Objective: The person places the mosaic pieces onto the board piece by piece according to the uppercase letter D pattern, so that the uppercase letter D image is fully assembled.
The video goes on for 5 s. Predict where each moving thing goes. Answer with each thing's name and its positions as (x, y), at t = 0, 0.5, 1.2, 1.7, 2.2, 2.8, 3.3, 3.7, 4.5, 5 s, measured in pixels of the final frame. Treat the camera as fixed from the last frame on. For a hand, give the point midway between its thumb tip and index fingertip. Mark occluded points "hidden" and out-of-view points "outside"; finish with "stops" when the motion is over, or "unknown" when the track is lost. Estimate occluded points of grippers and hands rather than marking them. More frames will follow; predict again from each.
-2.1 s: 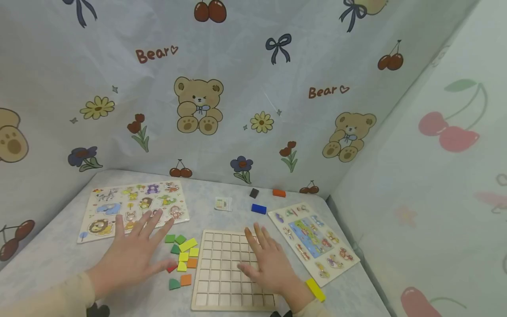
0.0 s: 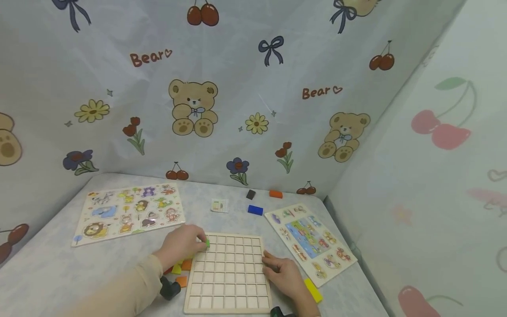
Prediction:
yellow square tile: (180, 248) (180, 248) (180, 248) (180, 248) (180, 248) (180, 247) (183, 247) (205, 247) (212, 257) (211, 256)
left hand: (209, 247) (215, 253) (201, 240) (175, 242) (182, 252) (181, 252) (190, 252) (207, 252) (214, 261) (211, 254)

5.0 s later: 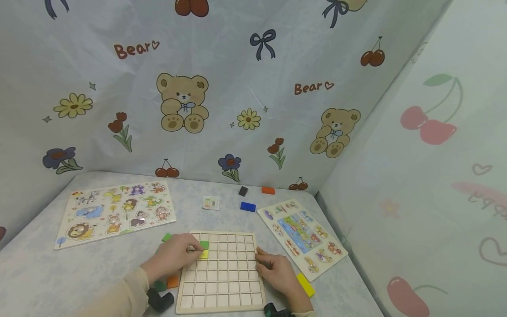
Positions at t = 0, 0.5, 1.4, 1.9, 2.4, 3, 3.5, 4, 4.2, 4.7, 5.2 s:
yellow square tile: (180, 243) (180, 243) (179, 241) (179, 240) (195, 257) (204, 266) stops
left hand: (204, 253) (180, 241) (182, 245) (181, 244) (197, 259) (205, 272) (205, 269) (182, 250) stops

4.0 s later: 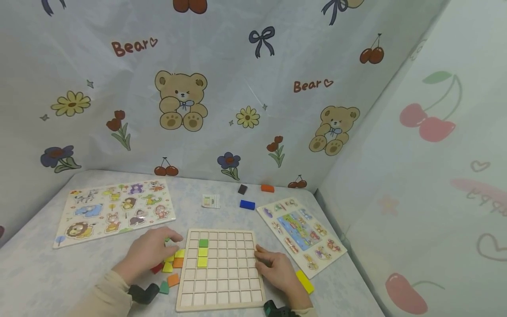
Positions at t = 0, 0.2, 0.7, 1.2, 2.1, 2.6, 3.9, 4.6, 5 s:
yellow square tile: (180, 253) (180, 253) (180, 249) (180, 246) (203, 274) stops
orange square tile: (178, 262) (178, 262) (178, 262) (178, 262) hidden hidden (177, 262) (188, 270) (200, 285)
left hand: (182, 248) (181, 254) (181, 253) (182, 251) (204, 280) (193, 260) (181, 265) (192, 274) (202, 293)

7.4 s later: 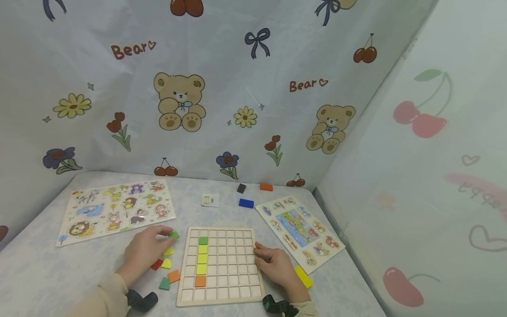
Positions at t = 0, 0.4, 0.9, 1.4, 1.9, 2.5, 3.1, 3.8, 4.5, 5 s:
green square tile: (174, 235) (204, 245) (213, 244) stops
yellow square tile: (169, 251) (169, 251) (169, 251) (169, 251) (169, 251) (169, 251) (168, 249) (198, 237) (223, 243) (224, 242)
left hand: (177, 239) (207, 248) (216, 246) (216, 245) (206, 231) (170, 250) (169, 254) (199, 242) (224, 246) (225, 244)

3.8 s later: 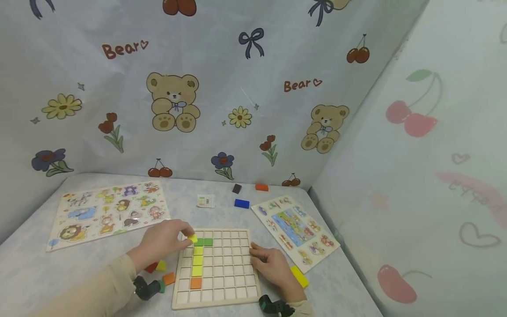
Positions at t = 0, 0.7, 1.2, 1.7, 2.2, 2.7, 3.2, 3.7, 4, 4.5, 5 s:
yellow square tile: (193, 239) (218, 244) stops
dark green quarter-circle tile: (151, 251) (151, 251) (151, 251) (151, 251) (151, 251) (151, 251) (152, 251) (180, 241) (210, 244) (224, 251) (229, 253)
left hand: (194, 243) (220, 247) (221, 245) (209, 235) (162, 248) (152, 253) (155, 253) (181, 244) (211, 249) (227, 253) (231, 254)

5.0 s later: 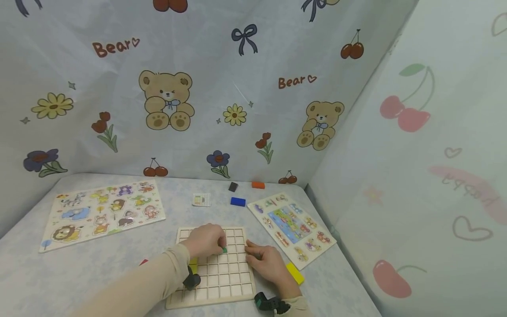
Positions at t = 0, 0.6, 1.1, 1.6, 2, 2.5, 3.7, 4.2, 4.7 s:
red square tile: (144, 262) (144, 262) (144, 262) (144, 261) (146, 259) (162, 250) (224, 261) stops
left hand: (226, 252) (216, 240) (154, 257) (145, 266) (147, 261) (165, 255) (225, 264) (223, 258) (159, 268)

